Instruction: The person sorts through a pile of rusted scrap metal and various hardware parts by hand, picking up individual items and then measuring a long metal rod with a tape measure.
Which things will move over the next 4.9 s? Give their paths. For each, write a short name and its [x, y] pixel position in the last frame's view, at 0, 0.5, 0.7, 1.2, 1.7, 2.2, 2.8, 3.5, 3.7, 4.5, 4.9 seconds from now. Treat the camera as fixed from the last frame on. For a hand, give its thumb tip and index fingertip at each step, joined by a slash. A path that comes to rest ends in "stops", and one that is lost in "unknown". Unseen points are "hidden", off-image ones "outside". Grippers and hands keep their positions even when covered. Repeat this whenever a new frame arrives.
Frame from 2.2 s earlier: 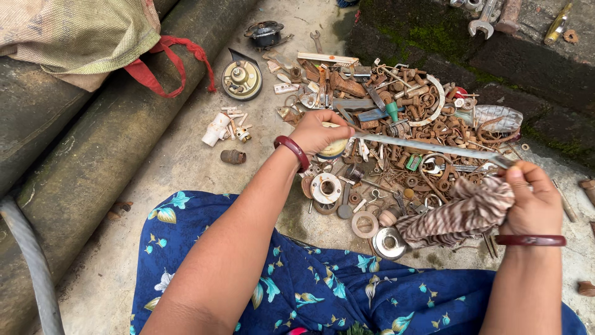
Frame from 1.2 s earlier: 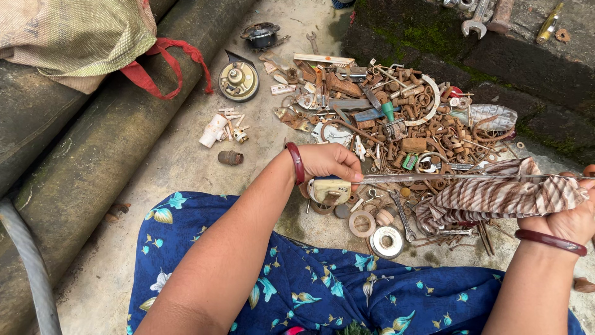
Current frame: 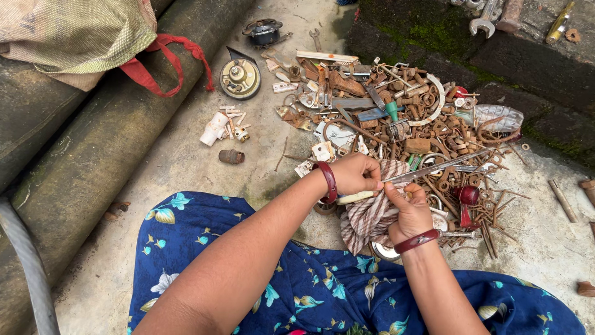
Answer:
cream tape measure: [354, 196] [356, 202] [356, 199] [355, 199] [352, 195] [358, 201] [351, 197] [375, 180] [371, 175] [361, 192] [357, 185]
brown and white striped cloth: [374, 209] [401, 197] [400, 197] [404, 194] [384, 195] [439, 186] [382, 194] [476, 196] [424, 190] [393, 194] [488, 193]
left hand: [380, 189]/[373, 187] [382, 196]/[374, 195] [382, 194]/[375, 194] [383, 192]/[373, 190] [374, 182]/[373, 182] [385, 194]/[376, 192] [373, 184]/[370, 184] [389, 193]/[387, 182] [386, 184]/[380, 181] [387, 186]/[385, 184] [383, 182]/[379, 183]
right hand: [390, 188]/[406, 186] [411, 184]/[423, 180] [428, 173]/[435, 173] [440, 169]/[439, 173] [399, 192]/[411, 182] [450, 174]/[454, 172] [396, 185]/[395, 182] [512, 171]/[499, 165] [442, 173]/[438, 166] [411, 178]/[412, 166] [534, 175]/[527, 168]

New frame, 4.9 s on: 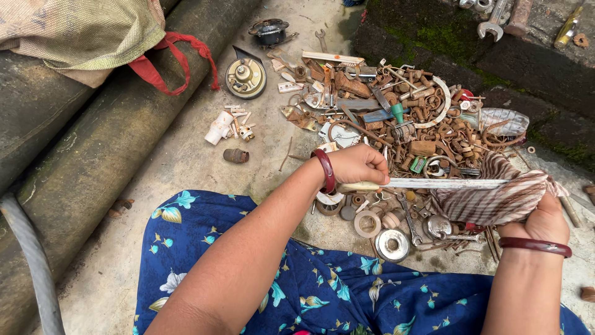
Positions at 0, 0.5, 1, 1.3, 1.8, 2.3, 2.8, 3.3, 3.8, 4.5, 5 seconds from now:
cream tape measure: [361, 186] [364, 188] [364, 186] [365, 176] [366, 186] [368, 188] [379, 183] [411, 157] [397, 159] [399, 158] [404, 158]
brown and white striped cloth: [493, 195] [425, 189] [415, 189] [432, 182] [420, 186] [418, 185] [411, 183] [419, 181] [410, 178] [449, 173] [423, 169]
left hand: [387, 183]/[383, 184] [387, 181]/[385, 180] [387, 178]/[383, 177] [384, 166]/[380, 168] [388, 177]/[383, 178] [390, 180]/[387, 181] [406, 170]/[406, 168] [426, 162]/[422, 159] [408, 149]/[411, 151] [410, 152]/[409, 155] [414, 152]/[414, 155]
right hand: [539, 178]/[533, 171] [463, 168]/[455, 160] [446, 169]/[442, 161] [452, 171]/[450, 166] [451, 168]/[445, 163] [440, 168]/[434, 163] [428, 156]/[427, 153] [449, 148]/[444, 145] [425, 150]/[424, 147] [462, 158]/[452, 163] [434, 149]/[426, 150]

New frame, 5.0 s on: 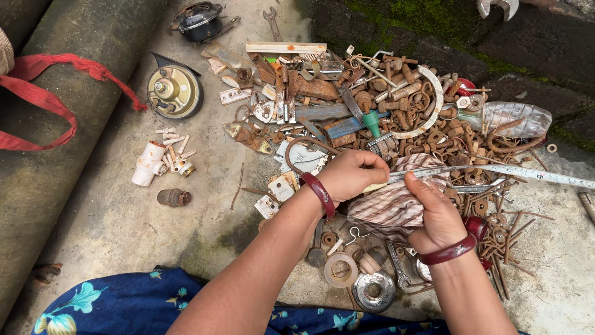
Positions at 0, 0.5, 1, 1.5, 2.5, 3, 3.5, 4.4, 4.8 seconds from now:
cream tape measure: [375, 185] [368, 187] [371, 189] [370, 191] [369, 191] [371, 193] [374, 193] [368, 198] [369, 199]
brown and white striped cloth: [398, 200] [394, 202] [402, 197] [399, 195] [397, 204] [406, 200] [412, 199] [396, 201] [404, 199]
right hand: [410, 175]/[401, 173] [401, 181]/[399, 177] [432, 169]/[427, 161] [411, 180]/[404, 174] [418, 180]/[412, 175] [440, 171]/[435, 166] [449, 168]/[447, 165] [420, 180]/[416, 174] [434, 177]/[432, 173]

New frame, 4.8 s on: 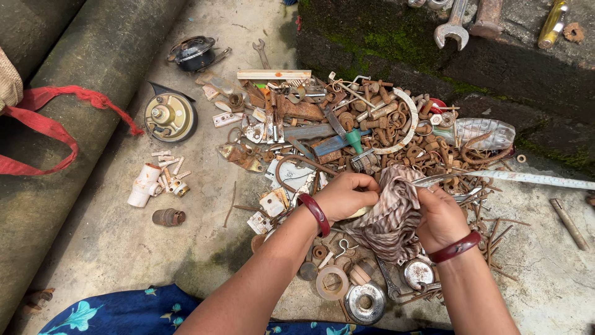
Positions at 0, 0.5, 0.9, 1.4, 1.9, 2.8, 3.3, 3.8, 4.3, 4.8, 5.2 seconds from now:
cream tape measure: [357, 211] [364, 209] [360, 211] [349, 231] [306, 277] [311, 259] [318, 255] [317, 254] [319, 254] [318, 255] [323, 249]
brown and white striped cloth: [390, 210] [410, 206] [391, 212] [416, 213] [349, 260] [368, 243] [358, 245] [359, 246] [353, 253] [347, 257] [336, 254]
left hand: [376, 199]/[378, 199] [379, 200]/[378, 201] [375, 200]/[377, 199] [367, 225]/[367, 225] [327, 269]/[325, 266] [322, 251]/[323, 249] [327, 249]/[326, 246] [326, 246]/[327, 243] [329, 247]/[329, 243] stops
right hand: [417, 189]/[415, 185] [449, 179]/[447, 179] [422, 181]/[421, 179] [458, 197]/[448, 190] [385, 239]/[377, 232] [410, 218]/[398, 211] [395, 214]/[384, 208] [398, 213]/[388, 209] [384, 219]/[377, 211] [373, 222]/[365, 218] [359, 235]/[354, 223]

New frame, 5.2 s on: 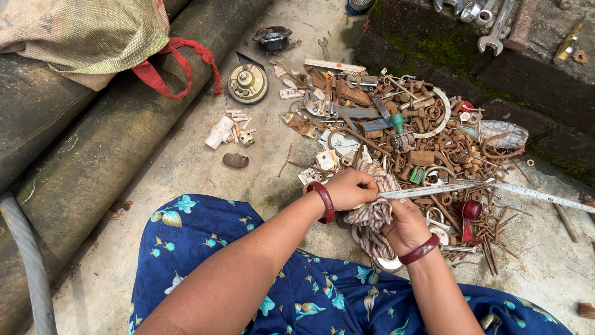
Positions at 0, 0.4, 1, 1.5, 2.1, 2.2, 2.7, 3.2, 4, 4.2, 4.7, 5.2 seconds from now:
brown and white striped cloth: [374, 210] [417, 198] [417, 200] [422, 198] [398, 199] [403, 198] [414, 200] [386, 199] [454, 196] [402, 192] [411, 195] [440, 194]
right hand: [396, 195]/[392, 187] [461, 184]/[454, 177] [463, 180]/[459, 177] [469, 179]/[466, 174] [420, 182]/[413, 177] [423, 185]/[417, 177] [454, 181]/[444, 174] [400, 191]/[405, 181] [490, 179]/[489, 172] [417, 185]/[415, 175] [435, 182]/[432, 178] [472, 178]/[472, 171]

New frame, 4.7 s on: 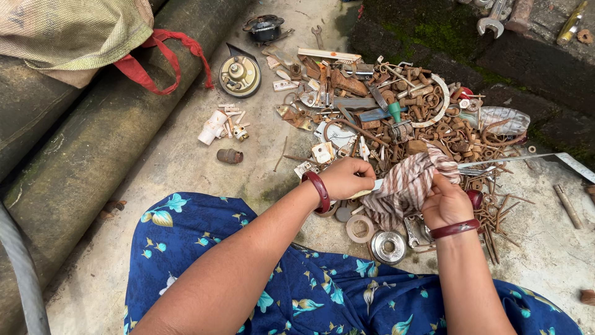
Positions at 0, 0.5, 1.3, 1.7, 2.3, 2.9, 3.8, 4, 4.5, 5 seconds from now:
cream tape measure: [361, 193] [362, 196] [359, 194] [358, 195] [358, 193] [359, 186] [351, 151] [365, 157] [402, 158] [562, 102]
brown and white striped cloth: [409, 184] [439, 183] [387, 189] [384, 195] [403, 180] [533, 187] [385, 193] stops
left hand: [373, 185]/[370, 185] [376, 188]/[376, 189] [377, 184]/[370, 186] [376, 184]/[372, 185] [376, 181]/[374, 181] [375, 170]/[370, 171] [343, 122]/[361, 130] [353, 126]/[378, 139] [353, 125]/[375, 127] [387, 125]/[398, 120]
right hand: [435, 170]/[431, 166] [472, 166]/[473, 158] [407, 175]/[408, 166] [402, 184]/[399, 173] [426, 167]/[427, 161] [553, 184]/[566, 182] [419, 184]/[433, 168] [373, 180]/[381, 159] [411, 161]/[428, 162] [586, 98]/[592, 121]

